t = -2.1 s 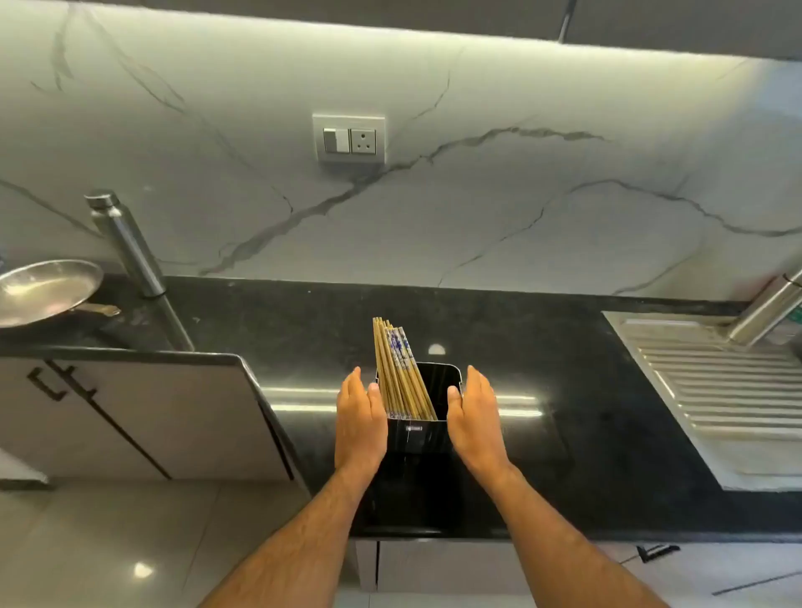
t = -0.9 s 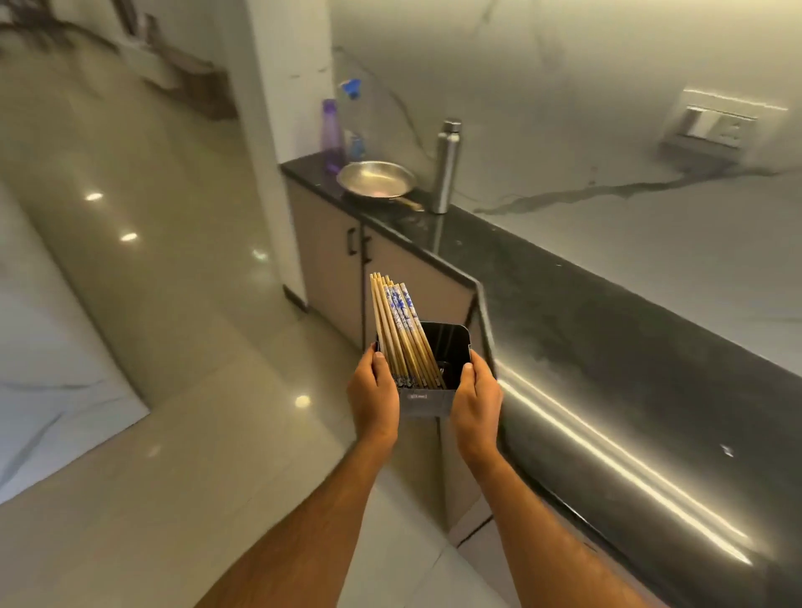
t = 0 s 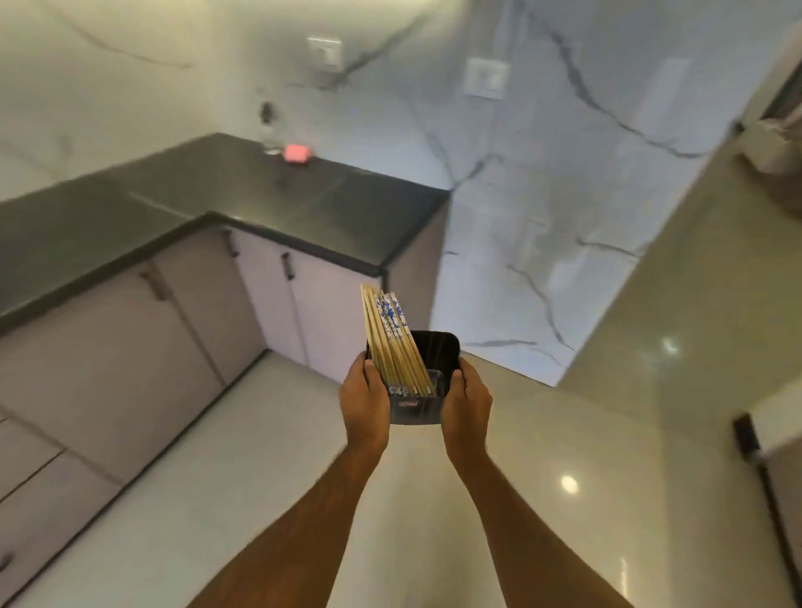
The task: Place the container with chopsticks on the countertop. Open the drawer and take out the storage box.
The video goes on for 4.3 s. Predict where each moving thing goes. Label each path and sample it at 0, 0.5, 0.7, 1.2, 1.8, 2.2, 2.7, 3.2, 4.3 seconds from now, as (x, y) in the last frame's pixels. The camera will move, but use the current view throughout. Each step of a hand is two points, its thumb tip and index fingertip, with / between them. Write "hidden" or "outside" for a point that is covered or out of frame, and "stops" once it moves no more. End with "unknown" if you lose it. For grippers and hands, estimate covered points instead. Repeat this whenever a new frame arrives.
black plastic container: (415, 384) (90, 389) outside outside outside outside outside outside outside
left hand: (356, 361)/(372, 356) outside/(17, 392) outside outside outside outside outside outside outside
right hand: (452, 372)/(438, 363) (131, 348)/(132, 349) outside outside outside outside outside outside outside

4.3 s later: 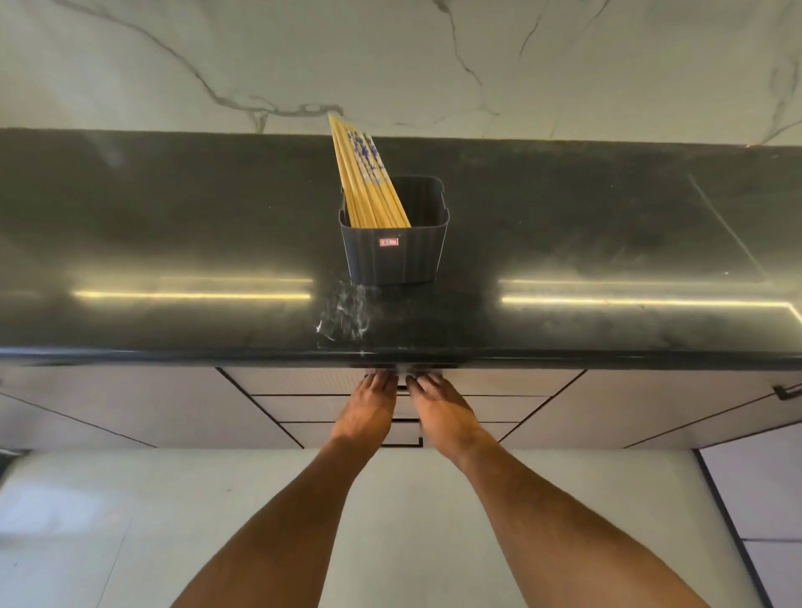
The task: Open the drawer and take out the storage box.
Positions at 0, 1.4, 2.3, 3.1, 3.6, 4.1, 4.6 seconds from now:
kitchen drawer with black handle: (402, 381) (406, 444) (407, 469) (415, 439) stops
white slotted storage box: hidden (400, 531) (400, 531) outside outside stops
left hand: (386, 401)/(397, 357) outside outside outside outside (305, 560)/(303, 540) (308, 305)/(299, 286)
right hand: (420, 404)/(409, 367) outside outside outside outside (500, 566)/(512, 559) (440, 326)/(452, 298)

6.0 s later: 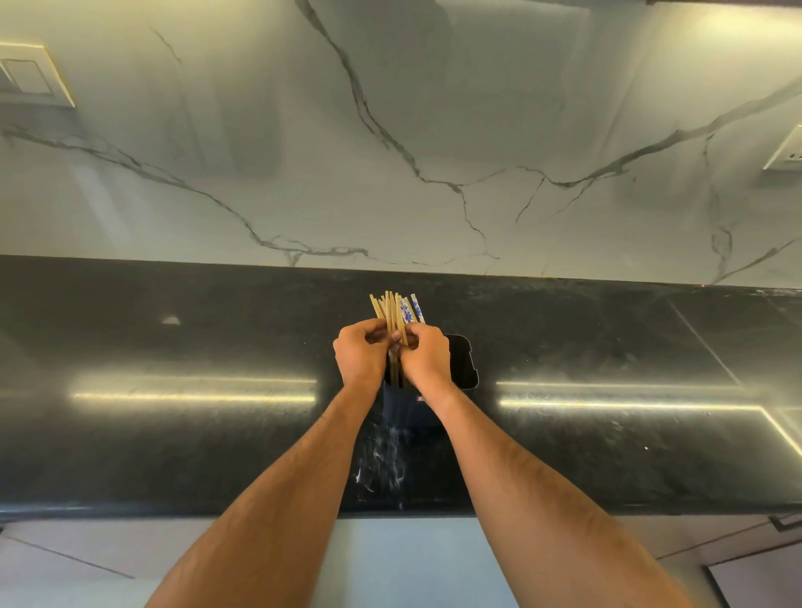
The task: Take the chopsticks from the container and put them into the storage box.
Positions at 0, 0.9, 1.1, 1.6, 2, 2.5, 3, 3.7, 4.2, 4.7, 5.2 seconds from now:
bunch of wooden chopsticks with blue ends: (396, 332) (409, 333) (419, 317) (408, 285) (427, 328) (470, 408) (474, 464) outside outside outside outside
left hand: (395, 335)/(392, 320) (404, 327)/(399, 318) (417, 327)/(418, 323) (428, 301)/(445, 301) (462, 345)/(471, 335) (502, 419)/(513, 397) (517, 479)/(529, 465) outside outside outside outside
right hand: (397, 339)/(394, 334) (399, 332)/(401, 324) (410, 303)/(414, 297) (520, 270)/(483, 275) (537, 334)/(476, 338) (462, 409)/(451, 386) (461, 457)/(459, 437) outside outside outside outside

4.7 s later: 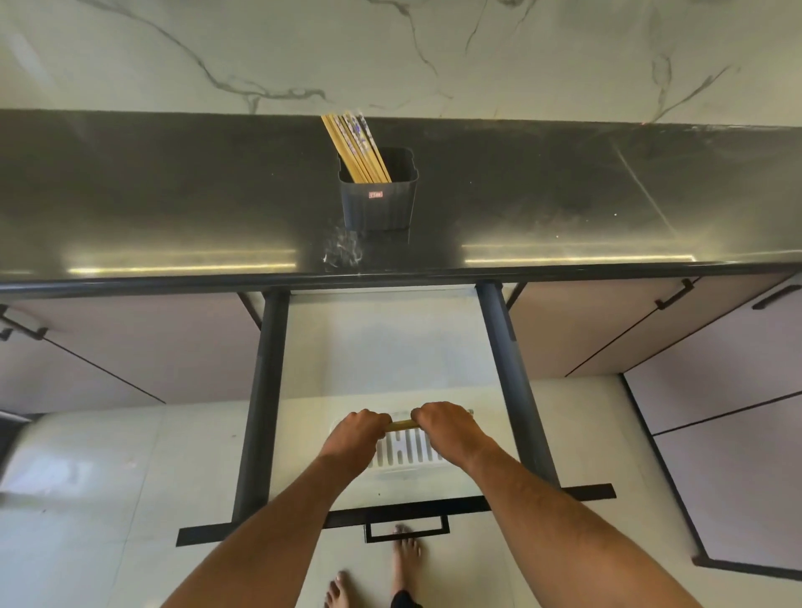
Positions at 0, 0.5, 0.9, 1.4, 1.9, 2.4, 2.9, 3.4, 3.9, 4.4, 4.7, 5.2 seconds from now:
bunch of wooden chopsticks with blue ends: (402, 425) (397, 436) (397, 437) (398, 451) stops
left hand: (367, 433)/(379, 437) (371, 441)/(377, 443) (362, 446)/(375, 438) (363, 445)/(370, 451) (381, 421)/(378, 423) (372, 290)/(369, 290) (363, 155)/(364, 161) (350, 125)/(332, 93) (334, 122)/(340, 109) (344, 118)/(345, 107) (337, 118)/(346, 106) (339, 121)/(336, 94)
right hand: (433, 427)/(423, 424) (431, 437)/(419, 436) (430, 435)/(419, 431) (435, 439)/(424, 439) (422, 424)/(421, 424) (410, 304)/(414, 298) (393, 152)/(393, 144) (356, 136)/(367, 128) (357, 129)/(364, 128) (351, 130)/(355, 131) (351, 132)/(352, 138) (359, 122)/(357, 125)

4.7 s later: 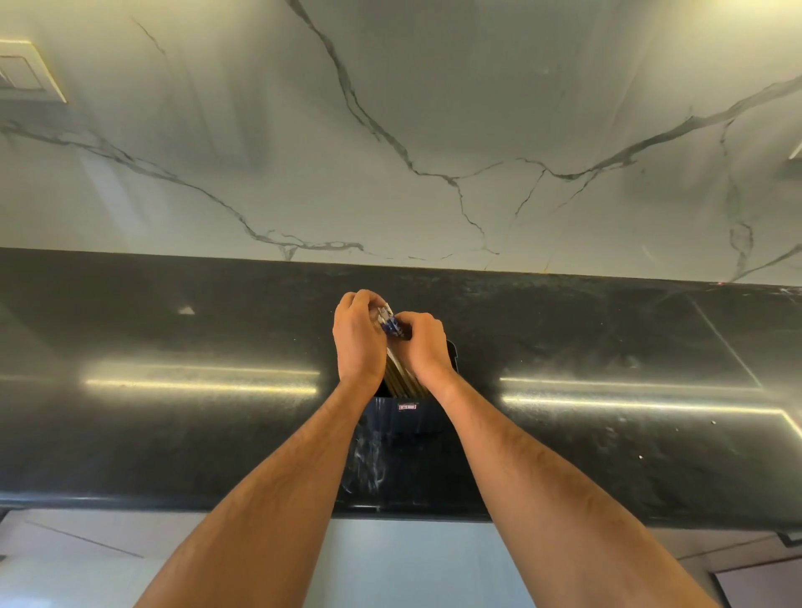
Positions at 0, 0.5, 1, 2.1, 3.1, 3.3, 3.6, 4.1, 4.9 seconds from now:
bunch of wooden chopsticks with blue ends: (399, 351) (405, 346) (435, 294) (307, 586) outside outside outside outside outside
left hand: (369, 318)/(381, 306) (371, 325)/(370, 296) (428, 309)/(439, 316) (353, 475)/(376, 469) (441, 566)/(462, 557) (442, 582)/(463, 575) (444, 587)/(465, 580) outside outside
right hand: (384, 331)/(384, 336) (394, 323)/(392, 325) (429, 249)/(423, 241) (469, 467)/(472, 458) (442, 514)/(473, 391) (443, 516)/(457, 420) (439, 511)/(453, 420) (451, 562)/(467, 499) outside

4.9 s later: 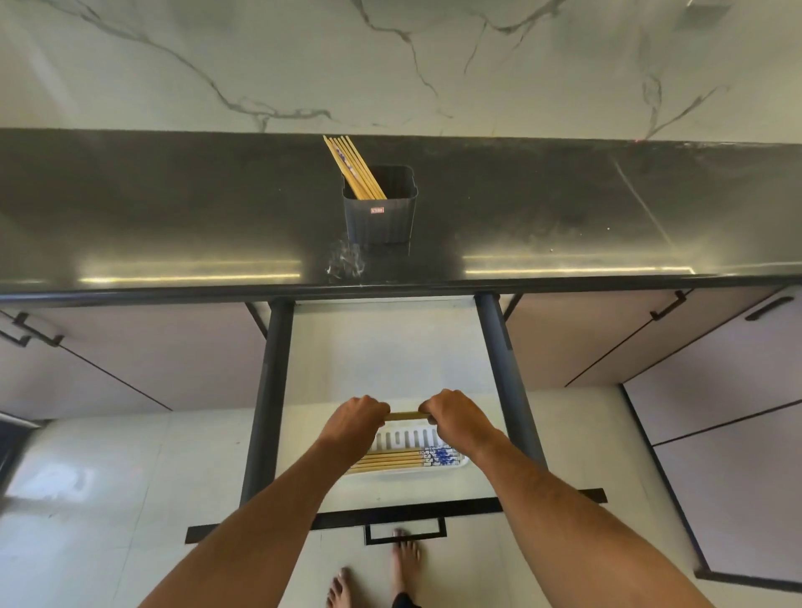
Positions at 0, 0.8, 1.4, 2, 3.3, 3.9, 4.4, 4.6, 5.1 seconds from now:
bunch of wooden chopsticks with blue ends: (405, 416) (398, 441) (398, 442) (398, 441) (393, 439) (393, 439) hidden hidden hidden
left hand: (370, 423)/(377, 422) (370, 453)/(378, 447) (378, 444)/(376, 439) (379, 444)/(376, 434) (329, 403)/(338, 418) (328, 217)/(326, 213) (328, 158)/(335, 170) (338, 157)/(339, 161) (343, 153)/(346, 158)
right hand: (439, 417)/(430, 425) (428, 449)/(418, 442) (428, 439)/(429, 437) (428, 437)/(427, 434) (449, 385)/(452, 394) (414, 217)/(420, 210) (371, 156)/(375, 137) (357, 157)/(363, 138) (354, 154)/(357, 145)

